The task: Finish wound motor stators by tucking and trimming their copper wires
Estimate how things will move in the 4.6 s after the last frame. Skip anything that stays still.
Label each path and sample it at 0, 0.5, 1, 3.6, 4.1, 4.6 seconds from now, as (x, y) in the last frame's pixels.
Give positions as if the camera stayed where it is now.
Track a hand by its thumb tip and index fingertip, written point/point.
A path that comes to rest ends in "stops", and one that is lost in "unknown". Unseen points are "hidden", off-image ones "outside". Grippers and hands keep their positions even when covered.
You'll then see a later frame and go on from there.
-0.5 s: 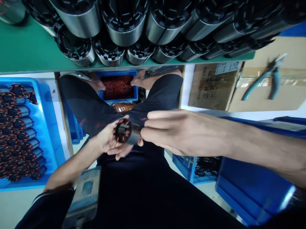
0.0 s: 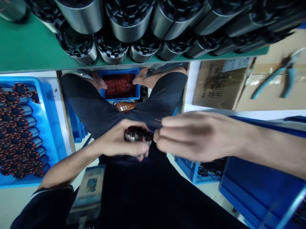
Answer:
copper-wound motor stator: (138, 137) (135, 137) (78, 126) (9, 35) stops
copper-wound motor stator: hidden hidden outside (102, 119) hidden hidden
left hand: (150, 146)/(150, 143) (137, 134)/(144, 137) (70, 126)/(79, 120) (127, 137)/(104, 99) unknown
right hand: (155, 141)/(160, 154) (144, 149)/(152, 149) (136, 108)/(129, 109) (126, 121)/(119, 118) (162, 146)/(161, 147) (143, 128)/(143, 116)

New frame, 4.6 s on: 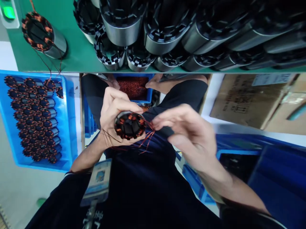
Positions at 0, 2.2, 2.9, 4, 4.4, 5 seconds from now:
copper-wound motor stator: hidden (135, 125) (138, 137) (143, 140) (151, 140) (152, 138)

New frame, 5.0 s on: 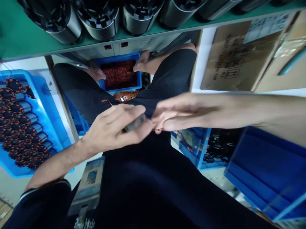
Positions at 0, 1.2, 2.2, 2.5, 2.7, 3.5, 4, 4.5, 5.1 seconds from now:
copper-wound motor stator: (135, 123) (124, 115) (105, 94) (102, 95) (99, 96) (104, 102) (105, 90) (102, 84) (107, 107)
teal-handled wire cutters: (293, 62) outside (144, 50) (128, 101) (125, 105) (124, 110) (117, 91) (114, 78) (108, 98)
left hand: (137, 128)/(148, 127) (142, 123)/(130, 97) (108, 102)/(99, 98) unknown
right hand: (162, 123)/(160, 119) (302, 57)/outside (136, 96)/(133, 85) (142, 113)/(125, 103) (139, 112)/(121, 102) (138, 115)/(125, 112) (116, 95)/(120, 99) (108, 84)/(117, 88) (113, 117)/(115, 113)

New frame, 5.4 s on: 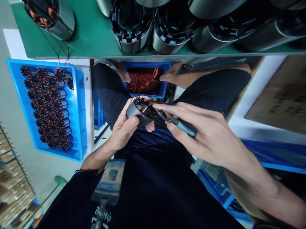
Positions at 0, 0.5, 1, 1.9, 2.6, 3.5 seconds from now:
copper-wound motor stator: (141, 111) (144, 118) (147, 113) (148, 113) (146, 116) (130, 123)
teal-handled wire cutters: (175, 122) (180, 133) (176, 123) (178, 119) (168, 120) (151, 134)
left hand: (136, 117)/(147, 99) (146, 133)/(151, 106) (142, 118)/(151, 100) (143, 117)/(143, 105) (143, 116)/(143, 109) (140, 157)/(113, 121)
right hand: (166, 123)/(150, 106) (177, 130)/(157, 115) (173, 123)/(155, 103) (174, 121)/(159, 105) (166, 122)/(152, 108) (134, 133)/(136, 136)

